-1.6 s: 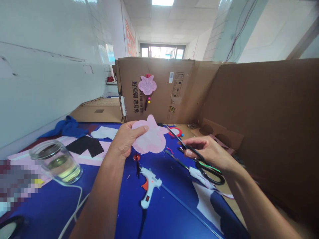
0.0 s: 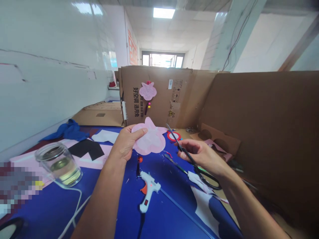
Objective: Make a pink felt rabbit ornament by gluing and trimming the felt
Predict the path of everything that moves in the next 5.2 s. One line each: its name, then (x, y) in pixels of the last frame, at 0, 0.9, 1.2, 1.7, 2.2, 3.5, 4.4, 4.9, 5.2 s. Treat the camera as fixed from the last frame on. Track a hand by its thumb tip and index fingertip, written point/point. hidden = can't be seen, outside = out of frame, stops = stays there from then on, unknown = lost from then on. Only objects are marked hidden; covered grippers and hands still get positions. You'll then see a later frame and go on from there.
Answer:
pink felt rabbit ornament with tassel: (149, 139) (150, 139) (150, 139) (151, 140) (161, 161) (159, 196) stops
black-handled scissors: (185, 152) (185, 151) (185, 151) (187, 147) (192, 145) (183, 183) stops
left hand: (151, 130)/(148, 129) (151, 130)/(148, 129) (152, 130)/(148, 129) (153, 131)/(150, 131) (163, 151)/(160, 148) (163, 183)/(166, 173) stops
right hand: (176, 156)/(173, 148) (176, 155)/(172, 147) (176, 154)/(172, 147) (179, 150)/(175, 143) (185, 150)/(182, 142) (186, 194)/(176, 186) (186, 197)/(177, 187) stops

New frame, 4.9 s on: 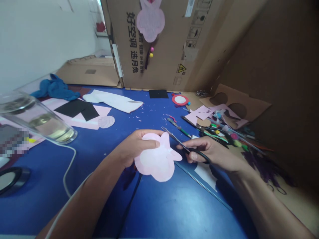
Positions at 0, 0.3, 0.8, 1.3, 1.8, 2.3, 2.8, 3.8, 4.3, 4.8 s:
pink felt rabbit ornament with tassel: (156, 158) (156, 158) (155, 158) (155, 159) (155, 161) (155, 163) (155, 164) (154, 166) (154, 168) (154, 169)
black-handled scissors: (183, 146) (184, 146) (184, 147) (186, 148) (188, 149) (189, 151) (189, 152) (191, 154) stops
left hand: (162, 146)/(166, 136) (162, 146)/(166, 136) (162, 146)/(166, 137) (161, 147)/(166, 138) (162, 150)/(168, 140) (162, 152)/(169, 146) (163, 153)/(169, 144) (161, 155)/(170, 147) (163, 158)/(173, 150) (163, 159)/(172, 151)
right hand: (186, 158)/(176, 150) (186, 158)/(176, 150) (186, 159)/(176, 150) (188, 160)/(178, 151) (191, 162)/(180, 153) (193, 162)/(182, 153) (193, 165)/(182, 156) (195, 168)/(185, 159) (197, 170)/(186, 161) (198, 171)/(186, 161)

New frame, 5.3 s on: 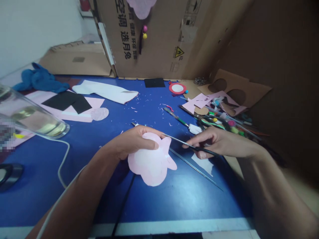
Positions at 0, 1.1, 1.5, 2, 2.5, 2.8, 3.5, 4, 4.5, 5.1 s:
pink felt rabbit ornament with tassel: (149, 160) (164, 131) (164, 131) (164, 134) (172, 124) (173, 123) (175, 120) (171, 122) (171, 123) (173, 121)
black-handled scissors: (189, 145) (196, 116) (185, 121) (185, 123) (195, 115) (198, 115) (201, 113) (199, 115) (198, 115) (200, 113)
left hand: (159, 149)/(168, 141) (159, 128)/(158, 126) (163, 129)/(162, 123) (156, 116)/(149, 126) (165, 124)/(160, 130) (165, 129)/(161, 135) (167, 131)/(161, 134) (173, 135)/(167, 134) (170, 136)/(164, 137) (171, 136)/(170, 136)
right hand: (194, 159)/(183, 150) (203, 120)/(184, 121) (187, 129)/(178, 126) (185, 132)/(177, 126) (197, 122)/(184, 118) (201, 119)/(186, 116) (206, 116)/(190, 114) (206, 119)/(187, 116) (204, 120)/(185, 118) (207, 118)/(189, 115)

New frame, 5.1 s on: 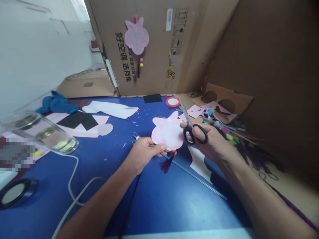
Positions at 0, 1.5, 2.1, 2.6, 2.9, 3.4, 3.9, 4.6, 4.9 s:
pink felt rabbit ornament with tassel: (168, 133) (157, 127) (156, 128) (157, 129) (156, 127) (159, 130) (165, 137) (165, 139) (168, 141)
black-handled scissors: (189, 124) (177, 133) (189, 123) (186, 125) (187, 124) (193, 128) stops
left hand: (168, 146)/(167, 146) (161, 133)/(157, 131) (162, 135)/(158, 131) (162, 136)/(158, 131) (161, 135)/(158, 130) (163, 137)/(161, 132) (167, 143)/(165, 141) (167, 140)/(164, 140) (169, 143)/(167, 143)
right hand: (193, 128)/(181, 127) (178, 139)/(169, 134) (190, 125)/(177, 123) (188, 128)/(176, 125) (188, 126)/(178, 123) (181, 132)/(188, 129) (178, 137)/(183, 127) stops

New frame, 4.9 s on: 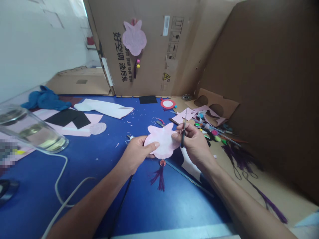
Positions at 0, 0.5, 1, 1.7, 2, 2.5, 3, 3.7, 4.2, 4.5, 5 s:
pink felt rabbit ornament with tassel: (161, 141) (164, 139) (165, 137) (167, 136) (166, 136) (159, 147) (159, 147) (167, 138) (168, 137) (170, 134) (172, 132)
black-handled scissors: (183, 131) (186, 129) (188, 129) (189, 129) (189, 128) (181, 133) (181, 132) (189, 128) (192, 126) (194, 125) (196, 124)
left hand: (162, 144)/(160, 143) (159, 141)/(159, 141) (160, 141)/(159, 140) (158, 139)/(158, 135) (158, 137)/(156, 134) (155, 137)/(149, 135) (149, 130)/(148, 138) (159, 138)/(155, 143) (159, 138)/(156, 144) (159, 141)/(157, 144) (152, 131)/(150, 136)
right hand: (172, 137)/(178, 129) (174, 133)/(181, 127) (176, 131)/(182, 126) (177, 131)/(184, 126) (177, 130)/(184, 126) (169, 139)/(174, 133) (169, 138)/(174, 133) (176, 132)/(183, 127) (178, 130)/(185, 125) (181, 128)/(188, 124) (183, 126)/(190, 123)

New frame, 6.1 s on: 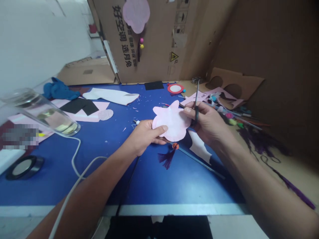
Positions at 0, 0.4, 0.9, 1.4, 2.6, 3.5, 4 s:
pink felt rabbit ornament with tassel: (171, 123) (152, 106) (146, 102) stops
black-handled scissors: (196, 107) (182, 114) (174, 121) (171, 123) (163, 138) stops
left hand: (169, 127)/(170, 128) (152, 114)/(154, 113) (143, 109)/(145, 106) stops
right hand: (183, 110)/(186, 108) (170, 121)/(173, 113) (165, 134)/(168, 123) (165, 137)/(164, 124) (159, 148)/(156, 141) stops

